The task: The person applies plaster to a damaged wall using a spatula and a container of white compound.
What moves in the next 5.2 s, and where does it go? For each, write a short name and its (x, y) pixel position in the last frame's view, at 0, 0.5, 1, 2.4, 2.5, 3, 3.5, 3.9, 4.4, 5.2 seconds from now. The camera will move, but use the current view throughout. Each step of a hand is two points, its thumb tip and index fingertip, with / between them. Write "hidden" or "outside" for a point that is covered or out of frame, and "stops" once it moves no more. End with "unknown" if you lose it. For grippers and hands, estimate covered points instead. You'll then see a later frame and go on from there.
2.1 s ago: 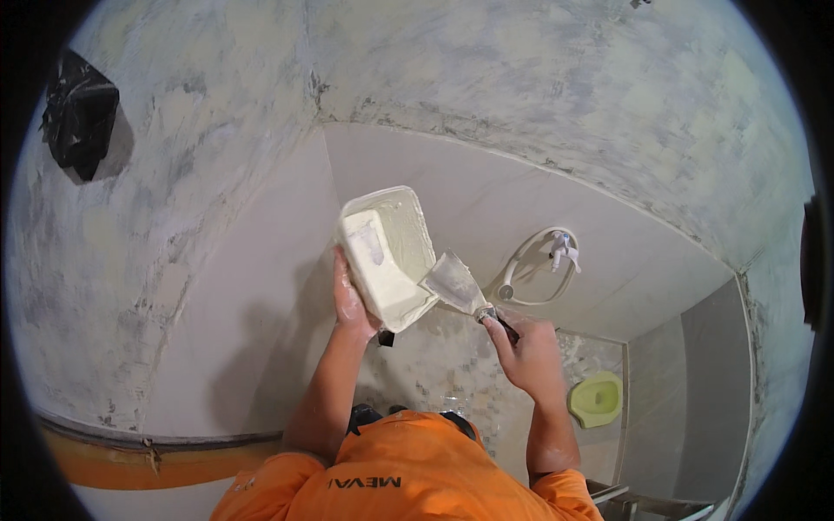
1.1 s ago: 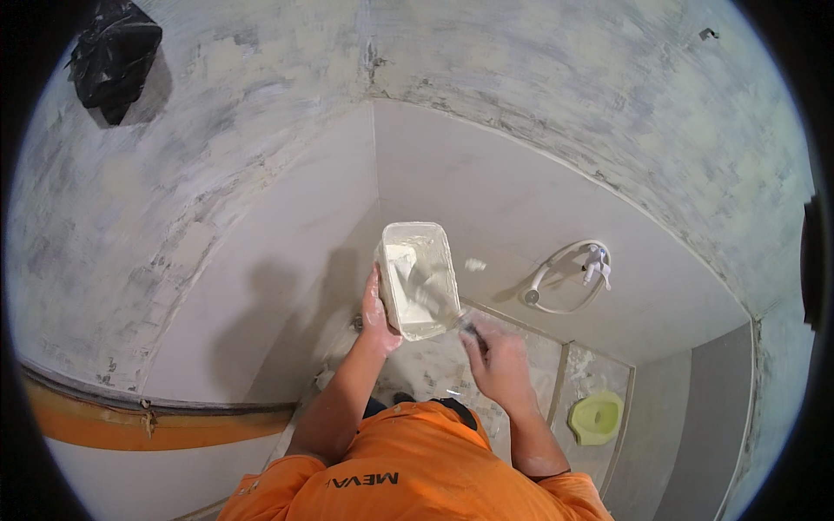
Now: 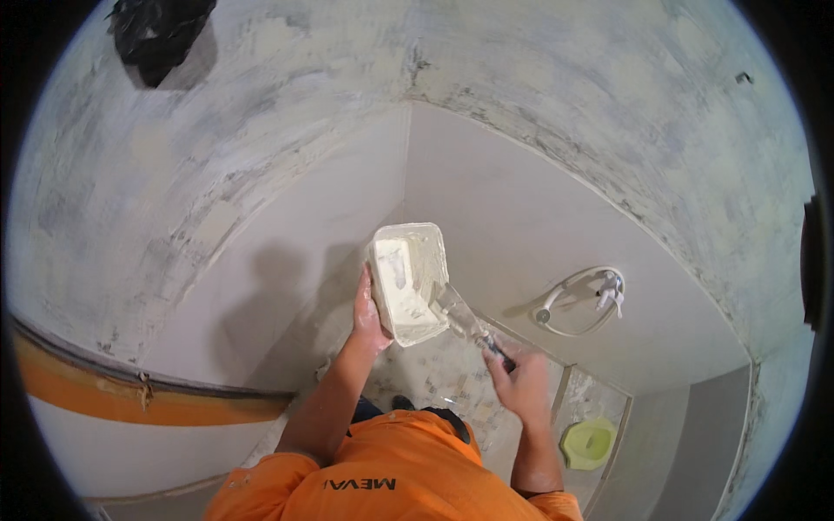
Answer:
white plastic plaster container: (409, 283) (382, 283) (357, 299) (340, 303) (336, 303) (354, 294) (369, 272) (389, 263) (355, 262) (226, 274)
metal putty spatula with black handle: (469, 322) (483, 303) (426, 343) (376, 325) (386, 313) (385, 334) (397, 299) (410, 282) (410, 283) (261, 280)
left hand: (363, 262)/(398, 256) (344, 282)/(371, 269) (327, 294)/(350, 288) (293, 302)/(326, 279) (291, 304)/(325, 280) (309, 294)/(343, 271) (336, 303)/(360, 278) (349, 302)/(375, 281) (314, 290)/(346, 261) (205, 316)/(235, 278)
right hand: (489, 352)/(494, 344) (494, 335)/(488, 329) (452, 364)/(445, 354) (410, 349)/(405, 330) (416, 342)/(415, 324) (410, 352)/(407, 355) (422, 323)/(415, 329) (432, 315)/(424, 312) (429, 327)/(432, 302) (307, 285)/(294, 264)

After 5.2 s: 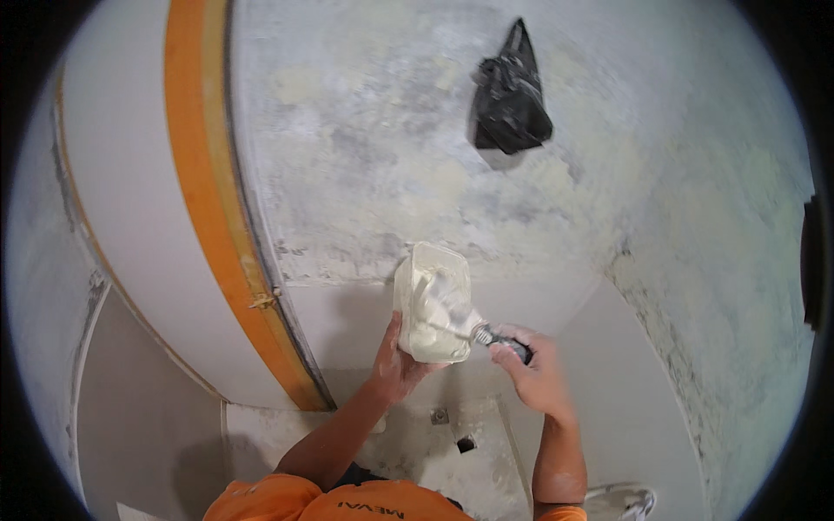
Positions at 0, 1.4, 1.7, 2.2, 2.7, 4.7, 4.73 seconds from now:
white plastic plaster container: (433, 302) (274, 187) (275, 194) (254, 195) (251, 197) (199, 213) (195, 212)
metal putty spatula with black handle: (469, 327) (379, 115) (360, 55) (434, 65) (392, 150) (308, 215) (305, 212)
left hand: (398, 313)/(432, 309) (230, 203)/(279, 194) (232, 210)/(279, 201) (240, 230)/(250, 201) (217, 216)/(249, 201) (204, 246)/(202, 224) (196, 242)/(200, 223)
right hand: (497, 352)/(494, 334) (387, 143)/(401, 108) (361, 93)/(385, 61) (419, 106)/(447, 84) (384, 192)/(404, 156) (322, 258)/(330, 212) (323, 255)/(331, 207)

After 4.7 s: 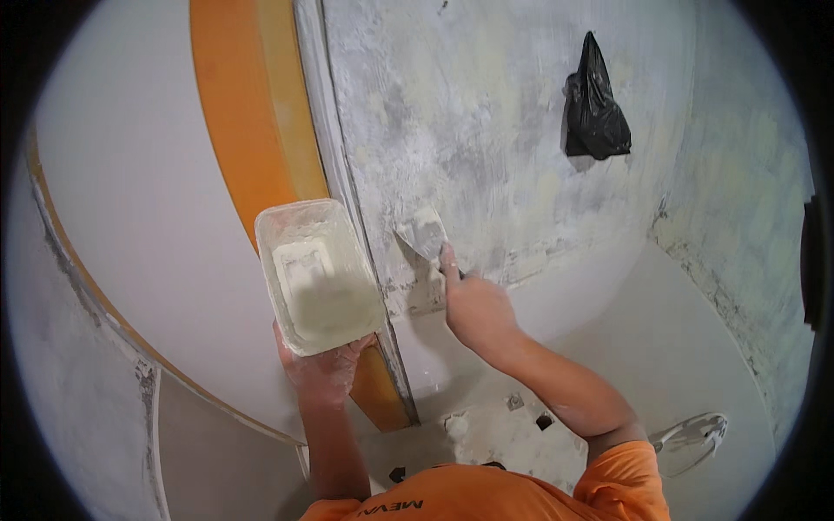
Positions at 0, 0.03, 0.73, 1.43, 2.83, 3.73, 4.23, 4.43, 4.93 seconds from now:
white plastic plaster container: (318, 276) (312, 276) (314, 288) (327, 316) (373, 312) (410, 318) (428, 332) stops
metal putty spatula with black handle: (434, 247) (433, 245) (439, 282) (458, 300) (407, 340) (438, 357) (452, 374) (462, 350) (476, 303)
left hand: (352, 316)/(315, 286) (341, 315)/(312, 286) (302, 324)/(310, 295) (298, 338)/(325, 313) (331, 330)/(359, 310) (371, 331)/(392, 321) (398, 345)/(416, 336) (397, 350)/(420, 336) (400, 349)/(425, 332)
right hand: (462, 289)/(459, 240) (467, 285)/(463, 235) (470, 320)/(464, 274) (488, 317)/(487, 284) (446, 369)/(435, 341) (466, 378)/(463, 364) (475, 379)/(462, 380) (484, 370)/(476, 355) (512, 339)/(511, 307)

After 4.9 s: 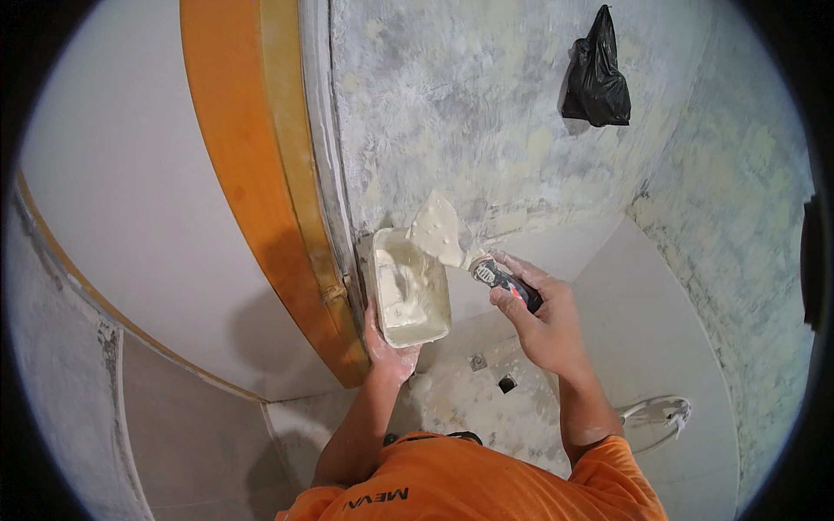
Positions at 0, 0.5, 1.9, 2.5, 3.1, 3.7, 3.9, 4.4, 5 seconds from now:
white plastic plaster container: (407, 287) (403, 284) (399, 283) (403, 277) (388, 283) (393, 284) (392, 281) (405, 279) (400, 280)
metal putty spatula with black handle: (461, 251) (443, 294) (413, 262) (413, 270) (416, 313) (413, 333) (415, 319) (432, 289) (425, 285)
left hand: (371, 300)/(398, 283) (361, 298)/(389, 281) (355, 291)/(383, 276) (356, 282)/(387, 268) (348, 295)/(370, 272) (358, 293)/(379, 279) (355, 294)/(378, 275) (362, 290)/(392, 276) (354, 293)/(389, 279)
right hand: (500, 293)/(498, 259) (481, 314)/(475, 289) (450, 317)/(438, 285) (451, 318)/(443, 294) (441, 347)/(445, 325) (435, 343)/(428, 350) (444, 336)/(434, 339) (469, 309)/(464, 285) (477, 298)/(456, 273)

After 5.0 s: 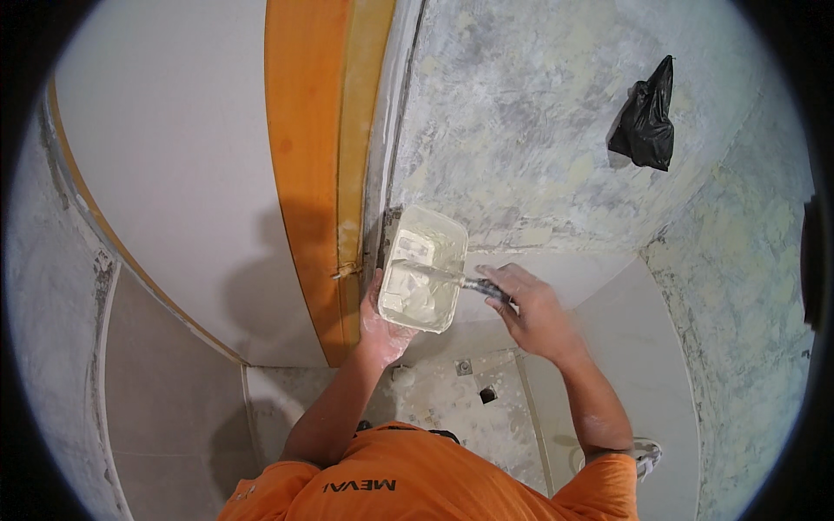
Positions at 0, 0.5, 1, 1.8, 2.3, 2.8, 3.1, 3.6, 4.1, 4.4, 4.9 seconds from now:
white plastic plaster container: (422, 268) (401, 263) (411, 262) (416, 261) (443, 298) (433, 306) (443, 293) (437, 275) (415, 267) (401, 267) (399, 259)
metal putty spatula with black handle: (451, 277) (466, 296) (490, 282) (512, 298) (480, 315) (505, 346) (539, 293) (503, 276) (467, 295) (445, 316) (436, 321)
left hand: (374, 272)/(410, 266) (354, 270)/(390, 261) (363, 265)/(395, 256) (368, 257)/(398, 249) (409, 288)/(432, 290) (410, 301)/(432, 303) (408, 281)/(435, 287) (397, 262)/(416, 263) (374, 272)/(400, 257) (353, 285)/(370, 260) (397, 295)/(368, 260)
right hand: (499, 300)/(485, 272) (519, 319)/(493, 298) (518, 321)/(513, 317) (548, 320)/(549, 309) (513, 321)/(517, 319) (534, 335)/(535, 326) (578, 301)/(579, 310) (533, 299)/(528, 300) (503, 298)/(501, 315) (481, 321)/(471, 337) (478, 332)/(463, 346)

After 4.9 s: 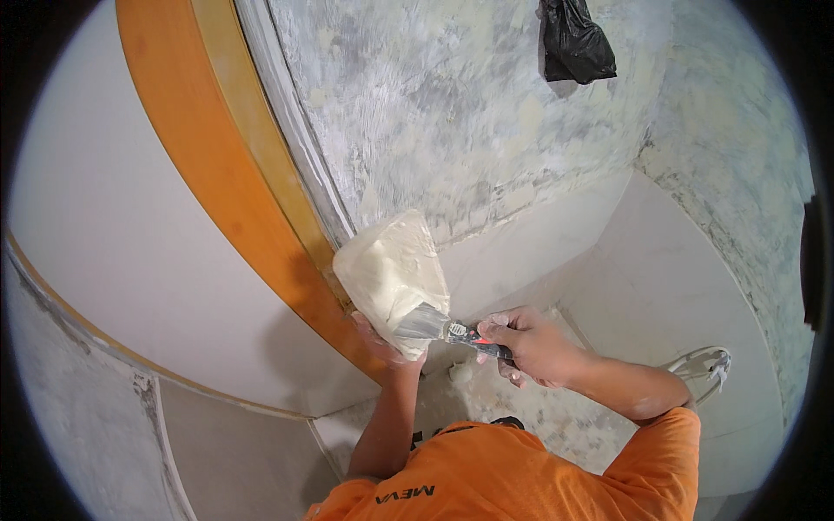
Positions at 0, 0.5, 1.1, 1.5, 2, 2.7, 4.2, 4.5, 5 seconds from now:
white plastic plaster container: (392, 280) (416, 248) (410, 174) (414, 162) (382, 237) (407, 225) (398, 271) (399, 285) (399, 279)
metal putty spatula with black handle: (442, 330) (462, 224) (464, 68) outside (399, 68) outside (486, 160) (477, 205) (427, 266)
left hand: (403, 315)/(364, 292) (365, 282)/(398, 251) (339, 200)/(410, 176) (350, 184)/(413, 162) (338, 266)/(379, 235) (359, 253)/(399, 228) (357, 302)/(386, 273) (378, 313)/(385, 287) (371, 305)/(394, 279)
right hand: (486, 326)/(477, 343) (526, 256)/(505, 249) (537, 67)/(534, 94) outside (424, 130)/(409, 86) (406, 30)/outside (490, 201)/(494, 184) (500, 224)/(480, 239) (460, 283)/(455, 268)

